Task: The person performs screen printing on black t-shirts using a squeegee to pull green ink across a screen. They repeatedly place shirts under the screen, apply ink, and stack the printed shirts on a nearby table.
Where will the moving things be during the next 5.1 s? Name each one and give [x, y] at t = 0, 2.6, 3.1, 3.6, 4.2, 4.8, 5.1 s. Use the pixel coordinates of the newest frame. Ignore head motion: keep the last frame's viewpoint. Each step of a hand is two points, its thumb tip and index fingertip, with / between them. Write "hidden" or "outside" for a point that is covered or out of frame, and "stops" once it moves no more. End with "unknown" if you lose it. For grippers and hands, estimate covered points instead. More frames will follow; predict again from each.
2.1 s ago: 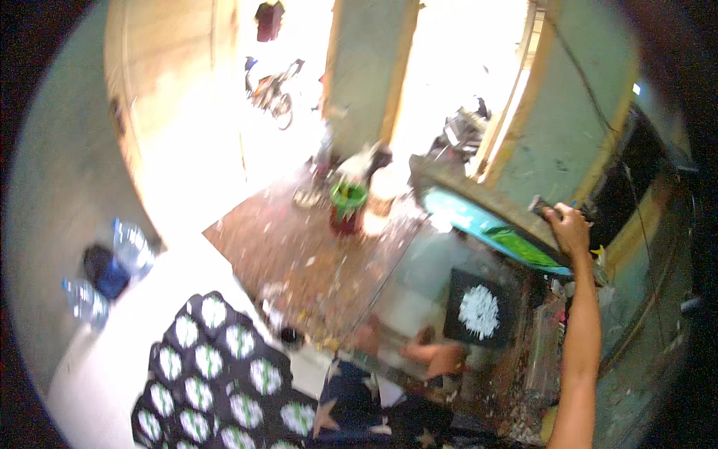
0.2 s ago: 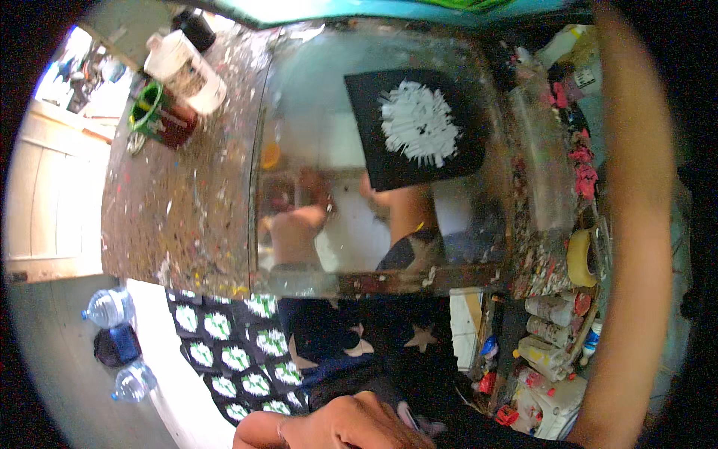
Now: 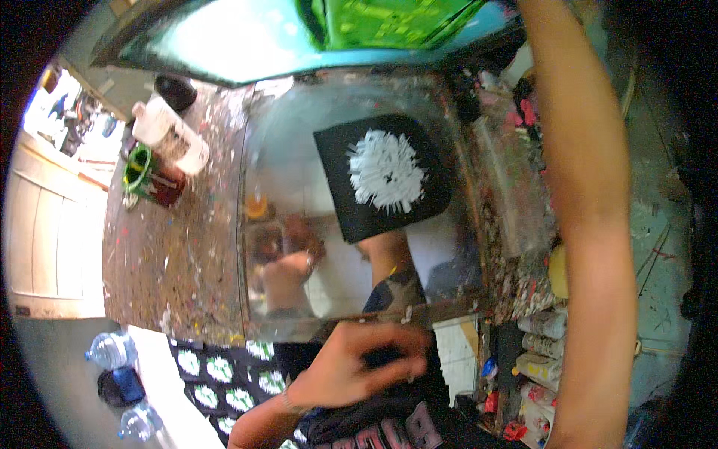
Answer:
wooden screen printing frame: hidden hidden hidden [322, 20] [326, 17] [342, 154] [333, 160]
wooden squeegee: hidden hidden hidden hidden hidden [388, 230] [383, 199]
transparent film with green design: [512, 189] [394, 192] [394, 193] [393, 193] [393, 163] [512, 178] [512, 178]
left hand: [420, 377]/[425, 361] [347, 245]/[328, 194] unknown

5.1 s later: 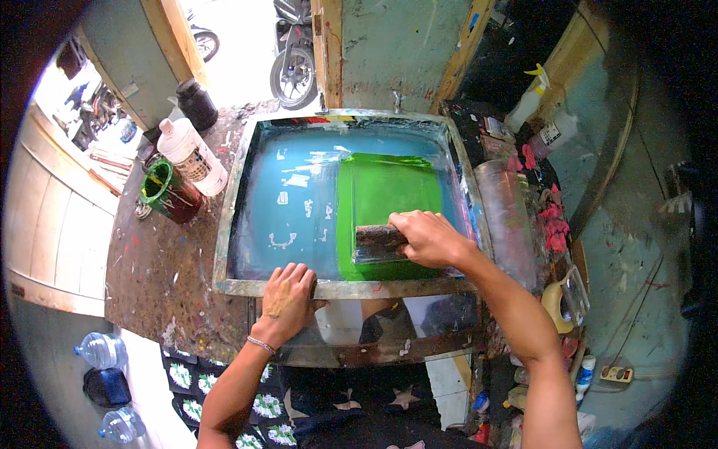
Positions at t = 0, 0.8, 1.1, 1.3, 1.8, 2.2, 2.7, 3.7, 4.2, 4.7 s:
wooden screen printing frame: [346, 200] [347, 200] [345, 201] [348, 201] [348, 201] [349, 202] [348, 202] [356, 204] [363, 142] [342, 88]
wooden squeegee: [389, 239] [383, 173] [379, 164] [382, 212] [388, 248] [387, 208] [380, 155] [388, 261] [411, 98] hidden
black printed fabric piece: [390, 216] [390, 216] [390, 216] [390, 216] [390, 216] [390, 216] [390, 216] [390, 216] [390, 216] [364, 258]
left hand: [322, 305]/[311, 284] [328, 312]/[309, 291] [325, 313]/[310, 292] [325, 311]/[309, 291] [330, 305]/[310, 284] [328, 308]/[310, 288] [325, 311]/[310, 290] [325, 304]/[308, 285] [288, 185]/[263, 147] [331, 340]/[327, 310]
right hand: [406, 245]/[400, 229] [404, 175]/[396, 161] [396, 172]/[390, 155] [400, 214]/[393, 201] [413, 250]/[405, 238] [402, 209]/[400, 200] [393, 162]/[392, 150] [394, 263]/[394, 245] [401, 111]/[451, 94] outside/[455, 13]

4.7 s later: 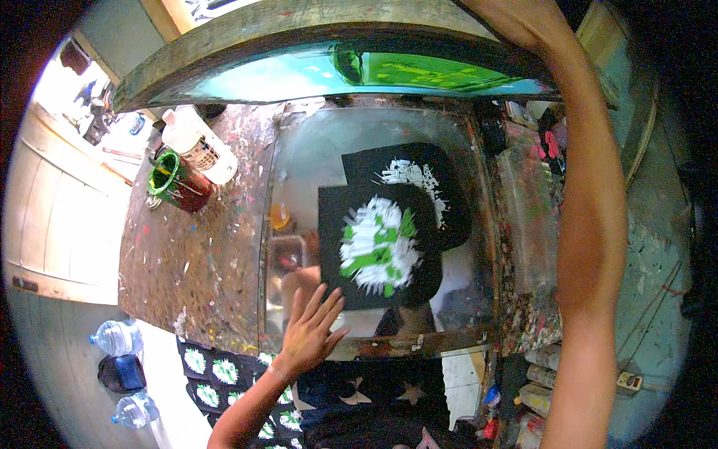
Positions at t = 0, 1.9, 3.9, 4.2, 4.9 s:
wooden screen printing frame: [348, 67] hidden hidden hidden [375, 58]
black printed fabric piece: [379, 247] [278, 411] [271, 392] [271, 392] hidden
left hand: [343, 331]/[340, 300] [286, 436]/[285, 434] [269, 371]/[276, 371] [256, 375]/[257, 374] [525, 279]/[534, 248]

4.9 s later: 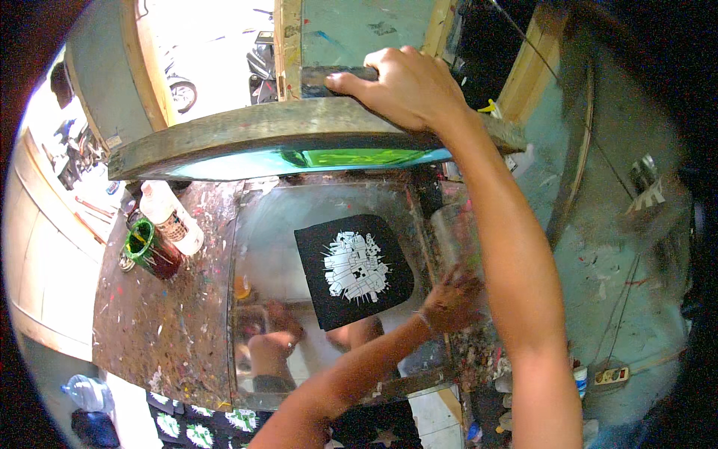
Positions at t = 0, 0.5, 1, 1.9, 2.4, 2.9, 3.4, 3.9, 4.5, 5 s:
wooden screen printing frame: [314, 152] [317, 131] [314, 132] [309, 135] [304, 137] [299, 137] [299, 138] [300, 138] [306, 140] [310, 141]
wooden squeegee: [342, 81] [319, 48] hidden hidden hidden hidden hidden hidden hidden hidden
transparent film with green design: [458, 253] [364, 286] stops
left hand: [472, 319]/[476, 290] [322, 320]/[305, 277] unknown
right hand: [332, 84]/[381, 82] [320, 49]/[378, 54] [323, 46]/[374, 55] [324, 41]/[371, 51] [326, 39]/[367, 46] [330, 40]/[369, 47] [333, 41]/[369, 46] [331, 42]/[362, 42] [327, 47]/[364, 49] [323, 53]/[374, 64]

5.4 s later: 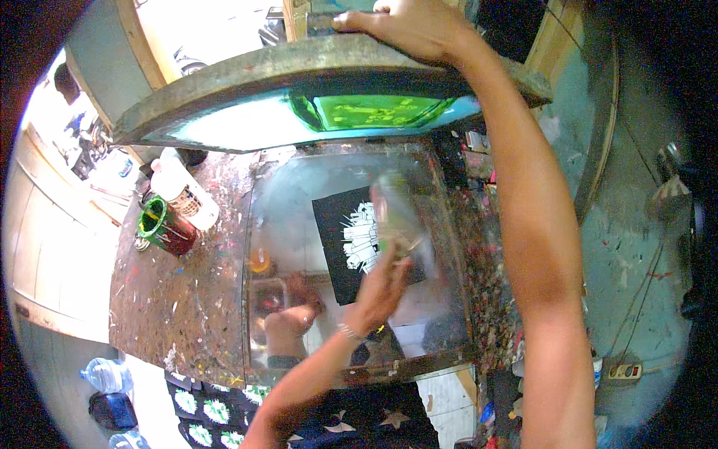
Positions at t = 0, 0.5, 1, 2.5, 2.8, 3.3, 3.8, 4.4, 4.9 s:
wooden screen printing frame: [320, 107] [336, 218] [333, 229] [330, 229] [331, 226] [332, 230] stops
wooden squeegee: [342, 22] [372, 278] [368, 267] [372, 289] [367, 210] [364, 197] [370, 282] [371, 291] [364, 181]
transparent film with green design: [402, 222] [497, 236] stops
left hand: [403, 267]/[391, 241] [302, 309]/[291, 281] [322, 329]/[310, 310] [314, 328]/[302, 306] [314, 330]/[302, 308] [315, 333]/[302, 313] [318, 327]/[302, 308] [316, 328]/[302, 309] [314, 333]/[302, 314]
right hand: [340, 24]/[394, 31] [373, 289]/[391, 254] [383, 272]/[378, 255] [389, 282]/[384, 273] [381, 206]/[377, 201] [379, 197]/[374, 188] [388, 277]/[382, 268] [390, 279]/[385, 272] [377, 182]/[372, 170]

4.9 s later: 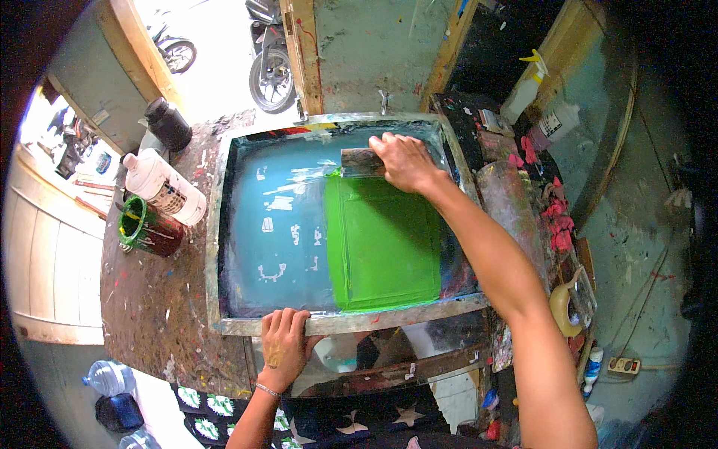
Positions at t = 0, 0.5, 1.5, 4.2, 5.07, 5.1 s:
wooden screen printing frame: [341, 219] [344, 220] [338, 142] [345, 101] [333, 97] [336, 96]
wooden squeegee: [371, 163] [379, 276] [402, 73] [479, 25] hidden hidden
transparent film with green design: [512, 219] [512, 219] [512, 219] [512, 219] [449, 230] [435, 226]
left hand: [322, 335]/[307, 315] [324, 333]/[306, 312] [322, 281]/[306, 248] [265, 389]/[265, 384] [377, 291]/[362, 252] [371, 293]/[354, 251]
right hand: [387, 163]/[381, 151] [397, 268]/[392, 261] [381, 89]/[432, 52] [495, 32]/[470, 8] outside outside

